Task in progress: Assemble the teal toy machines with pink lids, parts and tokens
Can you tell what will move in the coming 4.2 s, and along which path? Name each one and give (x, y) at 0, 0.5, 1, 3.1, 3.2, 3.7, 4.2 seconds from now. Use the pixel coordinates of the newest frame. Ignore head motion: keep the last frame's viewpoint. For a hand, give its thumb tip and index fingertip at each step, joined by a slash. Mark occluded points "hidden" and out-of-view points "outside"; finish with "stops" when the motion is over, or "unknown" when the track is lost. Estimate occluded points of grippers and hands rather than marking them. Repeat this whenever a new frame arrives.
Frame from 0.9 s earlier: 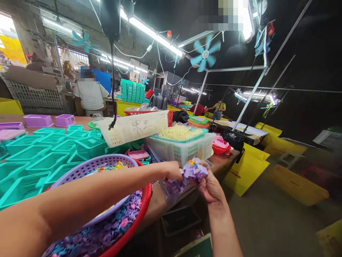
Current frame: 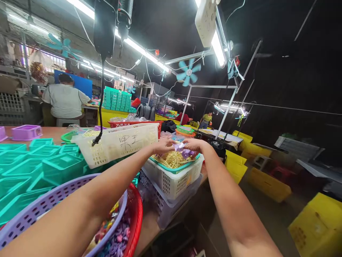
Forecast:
bunch of purple plastic parts: (184, 151) (178, 149) (180, 155) (180, 155) (180, 155) (180, 155) hidden
left hand: (176, 150)/(177, 146) (164, 146)/(168, 143) (174, 150)/(177, 158) outside outside outside/(146, 250) unknown
right hand: (179, 149)/(180, 146) (185, 144)/(186, 145) (178, 157)/(182, 158) (135, 222)/(139, 206) (133, 223)/(137, 207) (140, 236)/(141, 221) outside

